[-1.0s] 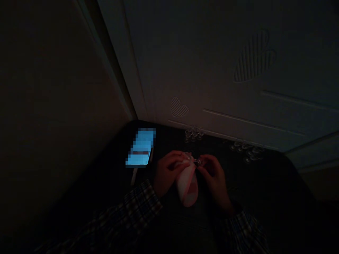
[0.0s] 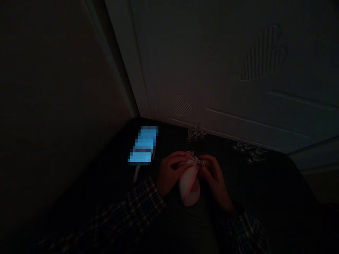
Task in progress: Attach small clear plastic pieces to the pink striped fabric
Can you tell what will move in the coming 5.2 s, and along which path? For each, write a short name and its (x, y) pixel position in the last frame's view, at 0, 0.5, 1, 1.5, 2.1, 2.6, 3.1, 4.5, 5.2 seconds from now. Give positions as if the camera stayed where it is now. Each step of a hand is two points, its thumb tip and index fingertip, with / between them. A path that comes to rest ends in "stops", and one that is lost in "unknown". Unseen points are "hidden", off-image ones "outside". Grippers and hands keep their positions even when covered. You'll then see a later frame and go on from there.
small clear plastic clip: (201, 162) (202, 165) (201, 166) (201, 166) (201, 166) (200, 165) (200, 164) (203, 171) (202, 170)
left hand: (192, 165)/(193, 163) (193, 167)/(195, 166) (193, 168)/(195, 166) (192, 167)/(195, 166) (193, 167)/(195, 165) (193, 167)/(195, 165) (191, 165)/(194, 163) (196, 174)/(196, 172) (195, 173)/(196, 170)
right hand: (202, 168)/(201, 159) (205, 166)/(201, 163) (208, 165)/(202, 163) (204, 167)/(202, 165) (207, 164)/(202, 162) (206, 165)/(200, 169) (207, 164)/(200, 160) (211, 163)/(206, 181) (210, 164)/(204, 181)

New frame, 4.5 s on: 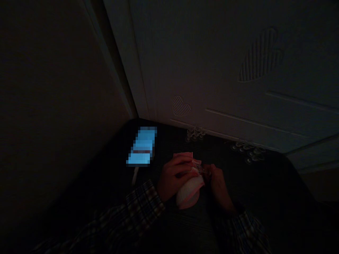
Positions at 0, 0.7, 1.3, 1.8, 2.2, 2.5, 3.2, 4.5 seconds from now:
small clear plastic clip: (203, 171) (202, 170) (200, 169) (200, 166) (197, 163) (198, 165) (199, 167) (197, 164)
left hand: (195, 173)/(196, 172) (194, 172)/(196, 170) (193, 172)/(195, 170) (189, 166)/(192, 166) (189, 167)/(193, 165) (190, 168)/(193, 168) (190, 168)/(195, 168) (188, 165)/(193, 163)
right hand: (210, 162)/(206, 180) (209, 163)/(204, 181) (208, 163)/(203, 181) (209, 163)/(203, 163) (203, 164)/(199, 166) (207, 164)/(200, 171) (207, 164)/(200, 173) (200, 168)/(197, 169)

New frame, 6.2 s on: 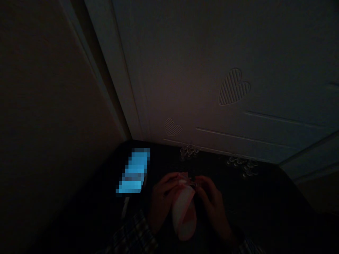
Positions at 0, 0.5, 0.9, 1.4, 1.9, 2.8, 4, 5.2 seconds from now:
small clear plastic clip: (192, 182) (194, 186) (193, 185) (196, 185) (195, 184) (194, 184) (193, 191) (192, 185)
right hand: (198, 188)/(197, 180) (201, 187)/(198, 181) (201, 187)/(198, 182) (200, 189)/(198, 181) (200, 189)/(198, 181) (200, 190)/(198, 182) (199, 190)/(193, 196) (199, 189)/(196, 195)

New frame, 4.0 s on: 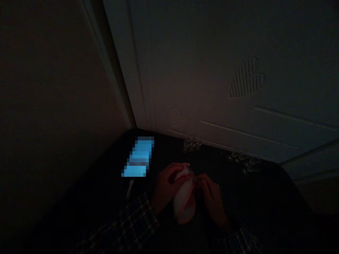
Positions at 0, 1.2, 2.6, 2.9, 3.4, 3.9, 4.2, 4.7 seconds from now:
small clear plastic clip: (195, 180) (194, 175) stops
right hand: (201, 180)/(194, 185) (201, 179)/(197, 184) (196, 180)/(197, 171) (194, 181)/(192, 177) (196, 180)/(194, 174) (194, 182)/(192, 181) (193, 183)/(191, 184) (192, 184)/(191, 184)

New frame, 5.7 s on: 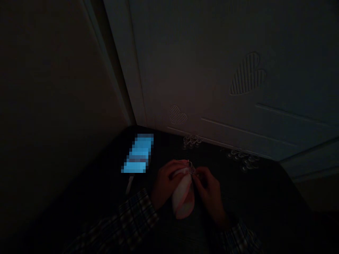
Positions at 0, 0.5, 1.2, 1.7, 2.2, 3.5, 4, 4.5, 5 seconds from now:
right hand: (195, 177)/(194, 174) (199, 175)/(201, 167) (196, 180)/(197, 176) (194, 181)/(196, 179) (201, 174)/(200, 167) (193, 178)/(194, 176) (188, 186)/(193, 186) (191, 181)/(192, 180) (195, 176)/(193, 174)

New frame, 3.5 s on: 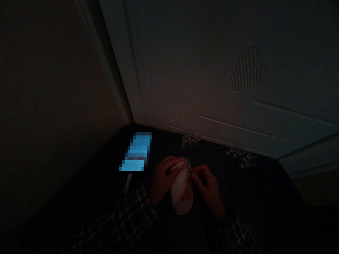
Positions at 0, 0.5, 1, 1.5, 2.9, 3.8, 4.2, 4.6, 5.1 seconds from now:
right hand: (192, 175)/(193, 174) (187, 183)/(192, 184) (190, 178)/(191, 178) (194, 173)/(192, 172) (193, 176)/(190, 175) (193, 173)/(190, 174) (193, 176)/(190, 176) (196, 174)/(191, 173) (202, 171)/(199, 161)

